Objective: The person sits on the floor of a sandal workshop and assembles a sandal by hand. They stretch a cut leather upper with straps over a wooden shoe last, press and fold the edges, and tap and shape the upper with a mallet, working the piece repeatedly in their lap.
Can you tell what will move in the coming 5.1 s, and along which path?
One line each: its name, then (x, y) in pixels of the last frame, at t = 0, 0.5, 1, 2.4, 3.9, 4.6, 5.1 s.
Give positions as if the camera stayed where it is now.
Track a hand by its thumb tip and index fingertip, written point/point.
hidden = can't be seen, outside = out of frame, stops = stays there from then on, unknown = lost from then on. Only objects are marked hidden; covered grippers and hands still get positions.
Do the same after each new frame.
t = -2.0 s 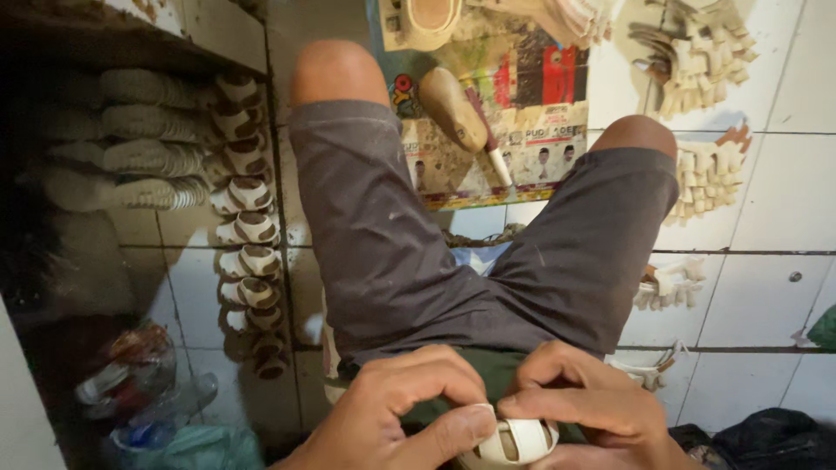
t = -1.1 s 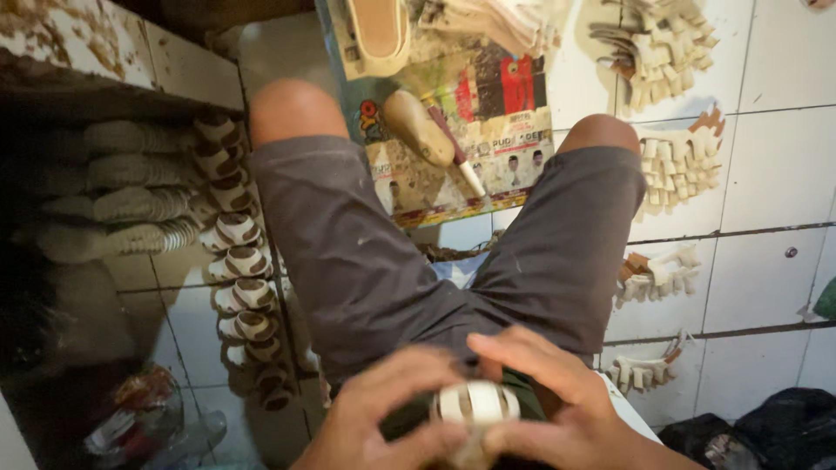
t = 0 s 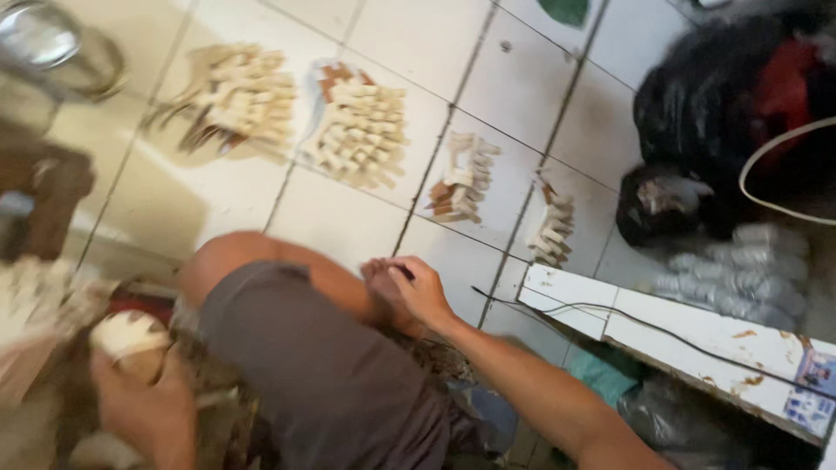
wooden shoe last with cream sandal upper: (131, 347) (124, 347) hidden (145, 328) (145, 328) (142, 324) (178, 328)
cream leather heel and ankle strap piece: (458, 162) (458, 162) (458, 162) (372, 316) (312, 417) (316, 275) (320, 318)
left hand: (176, 350)/(110, 350) (412, 316)/(393, 254) (394, 301)/(383, 252) (303, 376)/(311, 341) outside (160, 363)/(95, 357) (129, 366)/(108, 344)
right hand: (383, 263)/(379, 254) (434, 246)/(440, 235) (472, 194)/(485, 167) (388, 283)/(378, 279) outside (286, 382)/(287, 366) (290, 398)/(284, 381)

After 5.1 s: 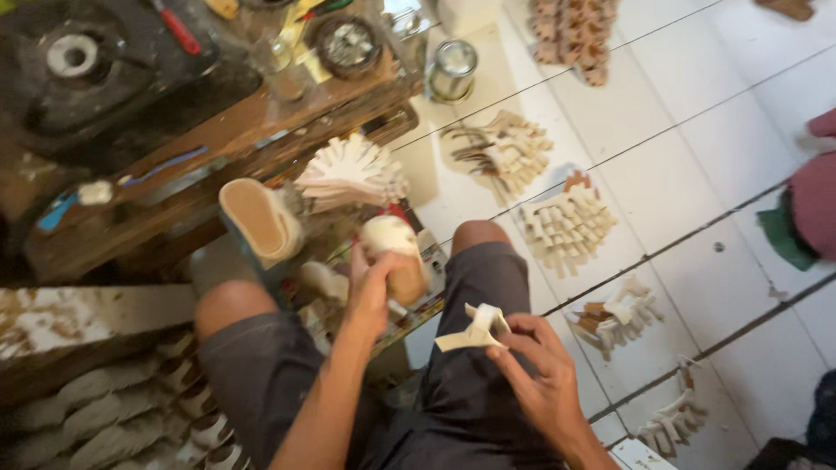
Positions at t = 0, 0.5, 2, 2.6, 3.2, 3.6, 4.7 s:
wooden shoe last with cream sandal upper: (396, 258) (374, 316) (378, 364) (371, 376) (390, 296) (398, 285) (304, 376)
cream leather heel and ankle strap piece: (477, 329) (403, 334) (401, 367) (393, 371) (401, 335) (385, 338) (259, 398)
left hand: (397, 254)/(382, 234) (384, 347)/(365, 297) (393, 394)/(361, 349) (374, 401)/(356, 358) (393, 353)/(381, 338) (375, 360)/(356, 342) (267, 403)/(259, 397)
right hand: (493, 353)/(498, 339) (420, 367)/(420, 318) (411, 403)/(416, 356) (402, 419)/(406, 367) (432, 326)/(413, 319) (409, 345)/(411, 336) (252, 376)/(243, 364)

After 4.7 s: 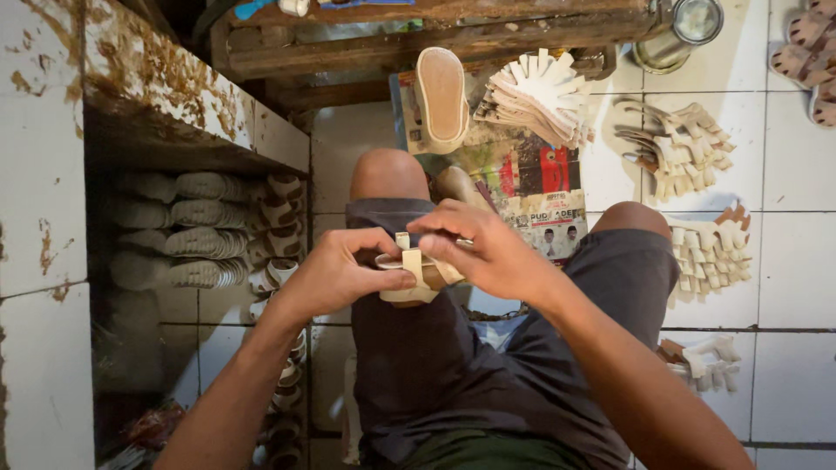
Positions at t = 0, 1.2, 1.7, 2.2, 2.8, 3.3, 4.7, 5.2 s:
wooden shoe last with cream sandal upper: (425, 272) (435, 311) (441, 314) (475, 292) (485, 261) (488, 288) (415, 297) (431, 264)
cream leather heel and ankle strap piece: (409, 272) (420, 312) (421, 317) (459, 328) (482, 277) (484, 320) (407, 298) (409, 283)
left hand: (409, 280)/(400, 270) (415, 347)/(412, 315) (418, 346)/(406, 330) (435, 316)/(425, 307) (435, 296)/(496, 295) (441, 304)/(505, 312) (408, 328)/(393, 313) (430, 307)/(382, 288)
right hand: (422, 249)/(412, 234) (422, 335)/(430, 287) (431, 297)/(425, 282) (498, 281)/(464, 238) (466, 213)/(457, 227) (476, 264)/(497, 247) (435, 306)/(409, 289) (527, 246)/(521, 223)

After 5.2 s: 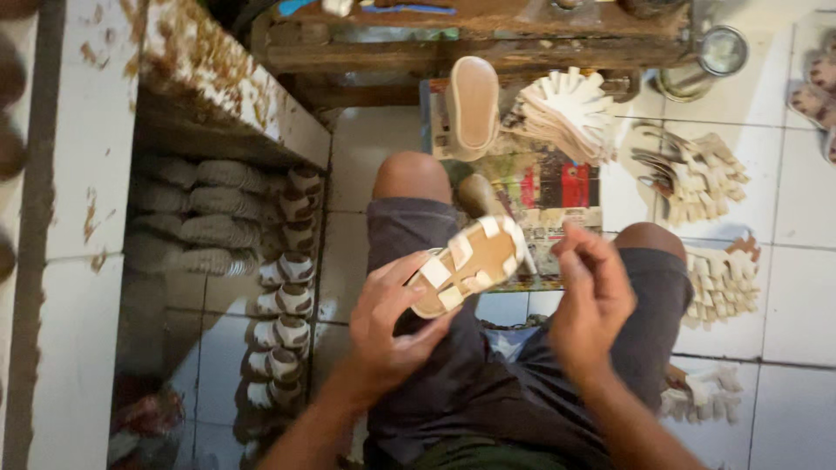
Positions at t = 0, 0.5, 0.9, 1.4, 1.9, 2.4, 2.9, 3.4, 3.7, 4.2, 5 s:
wooden shoe last with cream sandal upper: (464, 266) (560, 268) (552, 272) (514, 271) (517, 281) (540, 287) (548, 323) (534, 379) (535, 380) (537, 388) (517, 286)
cream leather heel and ankle strap piece: (440, 283) (551, 290) (547, 292) (518, 296) (516, 291) (557, 300) (549, 356) (529, 413) (531, 415) (532, 424) (536, 315)
left hand: (457, 309)/(417, 285) (534, 310)/(532, 247) (540, 314)/(536, 250) (497, 231)/(505, 209) (486, 239)/(534, 250) (509, 273)/(495, 240) (547, 335)/(538, 281) (531, 358)/(537, 348) (539, 349)/(539, 349) (554, 367)/(538, 358) (443, 250)/(498, 227)
right hand: (556, 257)/(551, 235) (586, 304)/(566, 252) (551, 311)/(567, 266) (579, 343)/(589, 286) (554, 335)/(577, 293) (542, 348)/(594, 283) (571, 337)/(555, 298) (555, 358)/(536, 324) (555, 367)/(540, 326) (560, 366)/(552, 355) (531, 344)/(551, 301)

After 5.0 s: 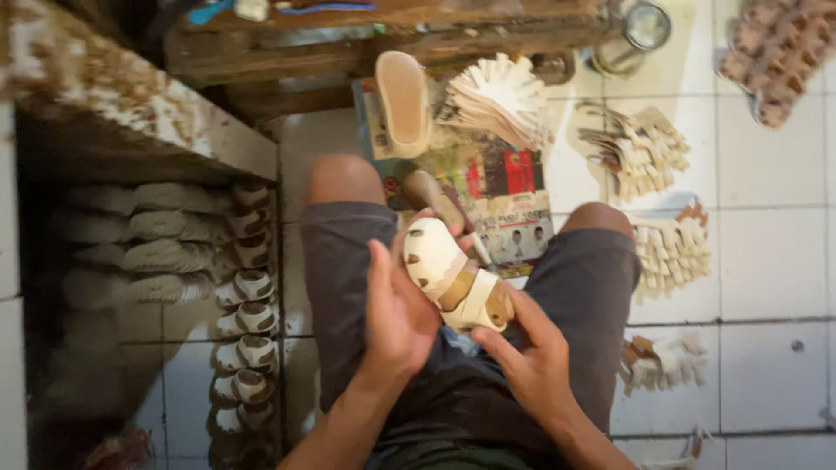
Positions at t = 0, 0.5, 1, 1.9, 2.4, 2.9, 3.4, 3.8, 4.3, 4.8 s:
wooden shoe last with cream sandal upper: (453, 277) (442, 289) (443, 281) (471, 275) (463, 264) (368, 262) (355, 312) (330, 300) (322, 259) (341, 237)
cream leather heel and ankle strap piece: (474, 304) (466, 310) (468, 299) (487, 303) (455, 274) (350, 291) (351, 350) (340, 333) (331, 285) (349, 265)
maroon rod mallet with white handle: (468, 227) (468, 227) (468, 227) (468, 227) (468, 227) (468, 227) (453, 238) (483, 212) (494, 236) (403, 259)
left hand: (371, 249)/(427, 220) (371, 256)/(429, 230) (367, 264)/(440, 234) (417, 266)/(469, 247) (442, 280)/(450, 233) (316, 274)/(371, 228) (323, 341)/(343, 241) (285, 309)/(304, 250) (288, 248)/(304, 214) (327, 215)/(324, 182)
right hand: (475, 334)/(492, 288) (459, 339)/(478, 312) (479, 327)/(503, 291) (491, 337)/(517, 290) (468, 343)/(494, 302) (495, 294)/(496, 268) (469, 269)/(481, 251) (505, 229)/(504, 228) (505, 226)/(473, 213) (426, 266)/(410, 242)

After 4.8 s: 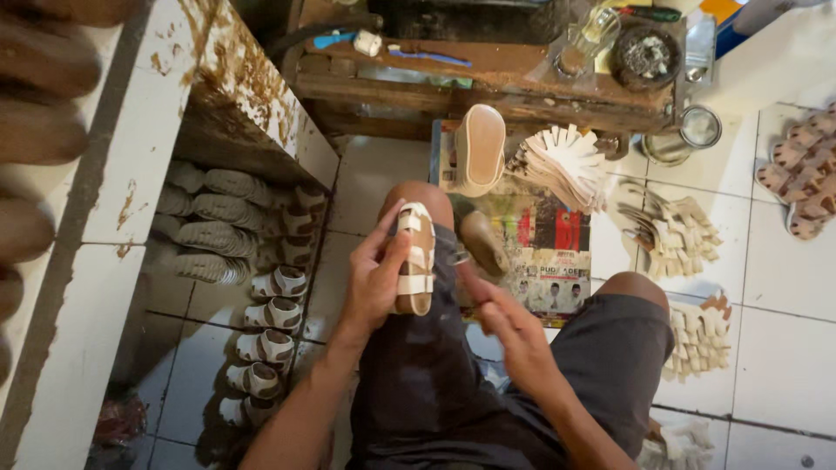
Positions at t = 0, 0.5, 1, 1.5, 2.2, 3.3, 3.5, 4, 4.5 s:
wooden shoe last with cream sandal upper: (413, 258) (424, 259) (431, 261) (428, 263) (438, 265) (432, 269) (426, 274) (428, 274) (440, 277)
cream leather heel and ankle strap piece: (414, 285) (424, 284) (429, 286) (423, 291) (435, 295) (428, 296) (422, 312) stops
maroon rod mallet with white handle: (481, 290) (457, 273) (424, 281) (438, 279) (452, 277) (474, 264) (529, 270) (477, 263) (483, 261)
left hand: (408, 236)/(407, 206) (422, 236)/(417, 208) (443, 259)/(445, 230) (427, 238)/(425, 209) (437, 246)/(433, 216) (427, 244)/(427, 215) (447, 281)/(432, 221) (460, 289)/(457, 226) (463, 292)/(466, 243)
right hand: (485, 302)/(472, 276) (485, 298)/(477, 270) (462, 317)/(454, 289) (464, 311)/(458, 283) (472, 317)/(471, 287) (493, 295)/(489, 267) (541, 301)/(544, 273) (481, 290)/(481, 256) (497, 294)/(496, 266)

